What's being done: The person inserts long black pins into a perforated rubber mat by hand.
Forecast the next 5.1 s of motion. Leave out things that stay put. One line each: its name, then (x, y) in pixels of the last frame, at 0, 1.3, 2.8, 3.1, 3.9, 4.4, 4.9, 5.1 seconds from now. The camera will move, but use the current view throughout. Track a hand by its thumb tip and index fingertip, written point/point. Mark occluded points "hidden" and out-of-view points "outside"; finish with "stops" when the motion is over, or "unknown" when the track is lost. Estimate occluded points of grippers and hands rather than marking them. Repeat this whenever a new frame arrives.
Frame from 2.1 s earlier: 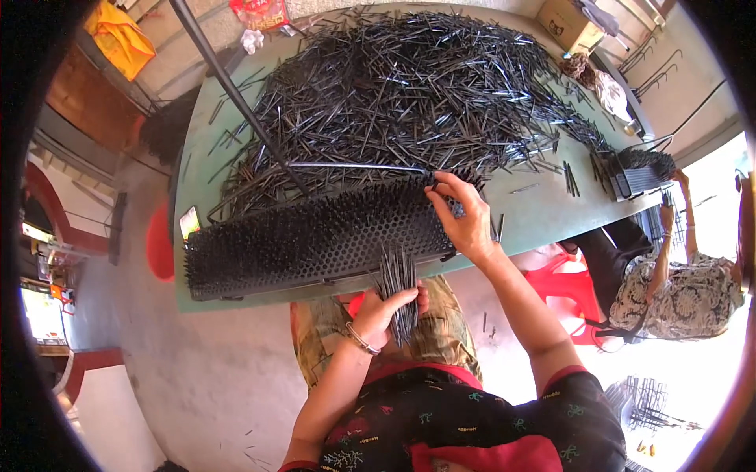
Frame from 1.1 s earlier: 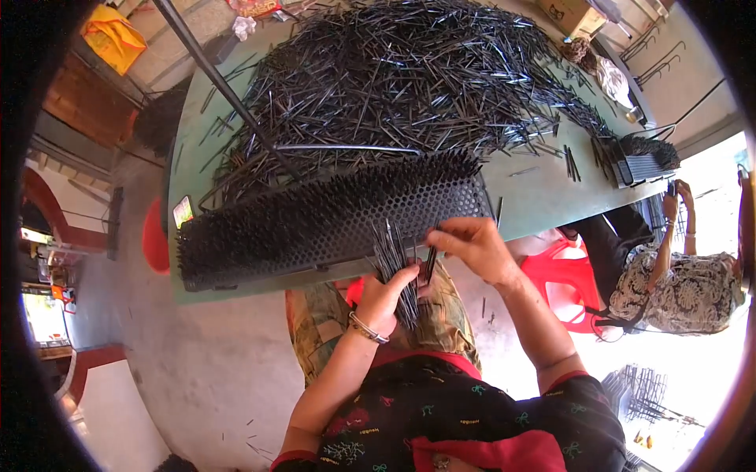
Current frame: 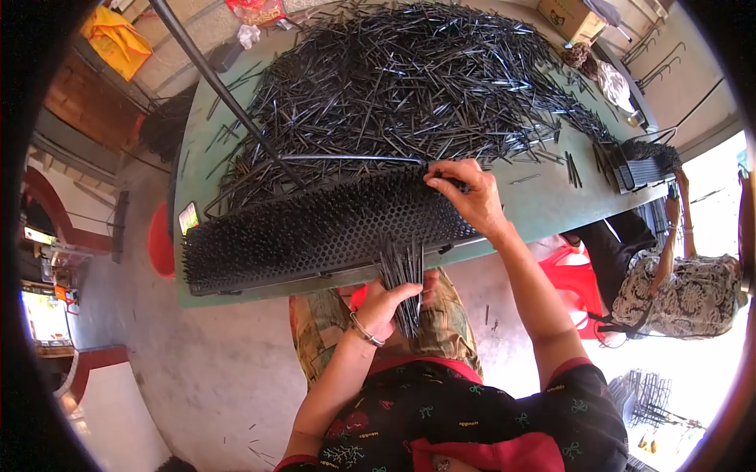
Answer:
bundle of long black pins: (404, 287) (409, 282) (412, 284) (419, 284) (423, 282) (421, 284) (421, 280) (420, 277)
small pinch of black pins: hidden (437, 247) (465, 194) hidden hidden hidden hidden hidden
left hand: (419, 285)/(426, 271) (427, 270)/(430, 263) (427, 277)/(430, 266) (432, 279)/(439, 274) (437, 276)/(443, 271) (435, 277)/(440, 270) (435, 276)/(440, 267) (435, 273)/(439, 261)
right hand: (434, 184)/(434, 170) (448, 228)/(446, 229) (448, 185)/(450, 173) (448, 185)/(448, 171) (482, 169)/(480, 165) (462, 183)/(461, 173) (466, 191)/(467, 180) (444, 240)/(446, 236)

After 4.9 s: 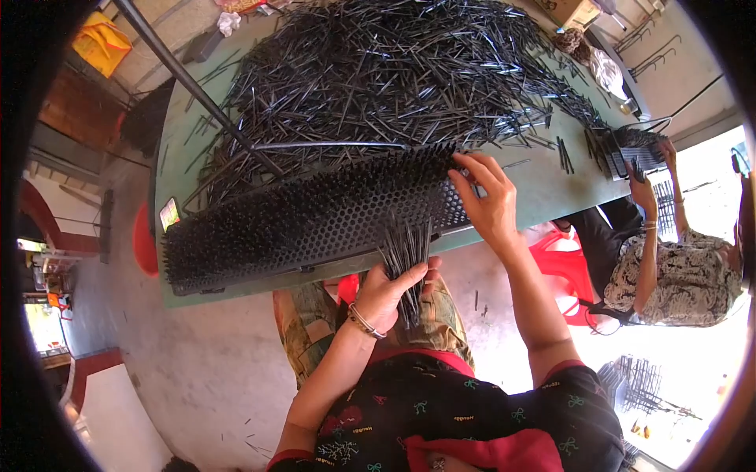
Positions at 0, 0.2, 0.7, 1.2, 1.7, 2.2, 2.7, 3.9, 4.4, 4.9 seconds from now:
bundle of long black pins: (408, 271) (406, 269) (412, 274) (406, 272) (409, 276) (406, 276) (400, 276) (370, 285) stops
small pinch of black pins: hidden (427, 240) (466, 184) (466, 163) hidden hidden hidden hidden hidden hidden
small pinch of black pins: hidden hidden hidden hidden hidden hidden hidden (404, 225) (391, 176) hidden
left hand: (422, 267)/(428, 257) (423, 264)/(427, 252) (428, 263)/(431, 257) (414, 257)/(424, 260) (414, 263)/(421, 263) (415, 266)/(421, 265) (410, 281)/(417, 276) (382, 277)/(390, 278) (389, 282)/(389, 267) (384, 279)/(388, 265)
right hand: (454, 177)/(455, 165) (431, 230)/(433, 225) (477, 173)/(482, 161) (469, 160)/(473, 146) (462, 170)/(462, 157) (467, 170)/(470, 161) (412, 220)/(409, 221) (417, 181)/(416, 181) (392, 170)/(395, 159) (380, 203)/(384, 190)

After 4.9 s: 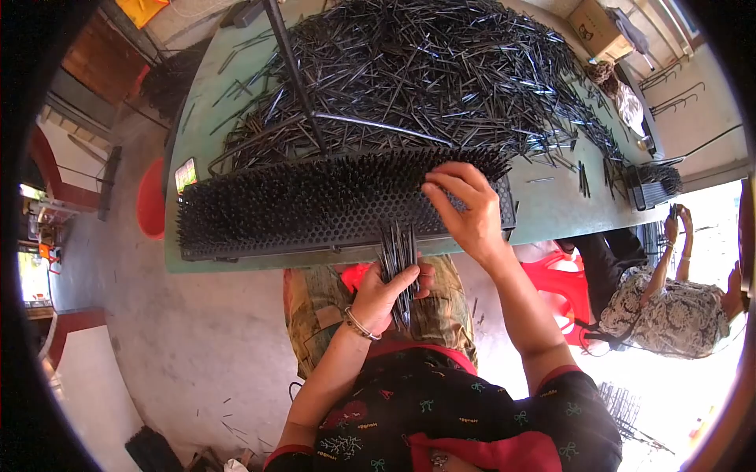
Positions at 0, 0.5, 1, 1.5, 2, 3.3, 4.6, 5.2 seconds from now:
bundle of long black pins: (400, 274) (408, 267) (407, 265) (404, 267) (403, 265) (411, 262) (412, 269) (420, 267)
small pinch of black pins: hidden (449, 200) (445, 168) hidden hidden hidden hidden hidden
left hand: (414, 269)/(418, 256) (423, 260)/(429, 252) (418, 259)/(425, 249) (418, 262)/(422, 250) (418, 258)/(425, 250) (423, 254)/(429, 247) (419, 260)/(426, 250) (433, 267)/(436, 256)
right hand: (427, 193)/(432, 181) (463, 185)/(462, 175) (449, 166)/(454, 150) (437, 182)/(438, 169) (430, 223)/(431, 205) (465, 163)/(465, 153) (447, 185)/(445, 173) (435, 222)/(434, 219)

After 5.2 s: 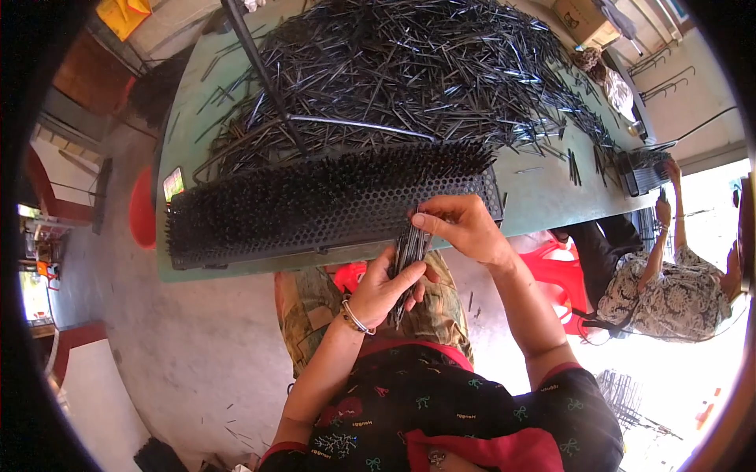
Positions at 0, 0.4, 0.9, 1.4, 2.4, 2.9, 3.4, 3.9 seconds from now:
small pinch of black pins: (416, 234) (436, 216) (451, 170) hidden hidden hidden hidden hidden
small pinch of black pins: hidden hidden hidden hidden (442, 228) (464, 166) hidden hidden
small pinch of black pins: hidden hidden hidden hidden hidden hidden (435, 226) (474, 174)
left hand: (420, 264)/(423, 253) (427, 262)/(432, 252) (421, 261)/(428, 251) (420, 260)/(427, 253) (432, 262)/(436, 254) stops
right hand: (419, 219)/(418, 215) (444, 194)/(441, 192) (460, 157)/(467, 149) (442, 175)/(442, 159) (457, 192)/(449, 192) (464, 163)/(467, 146) (433, 221)/(432, 213) (481, 157)/(482, 153)

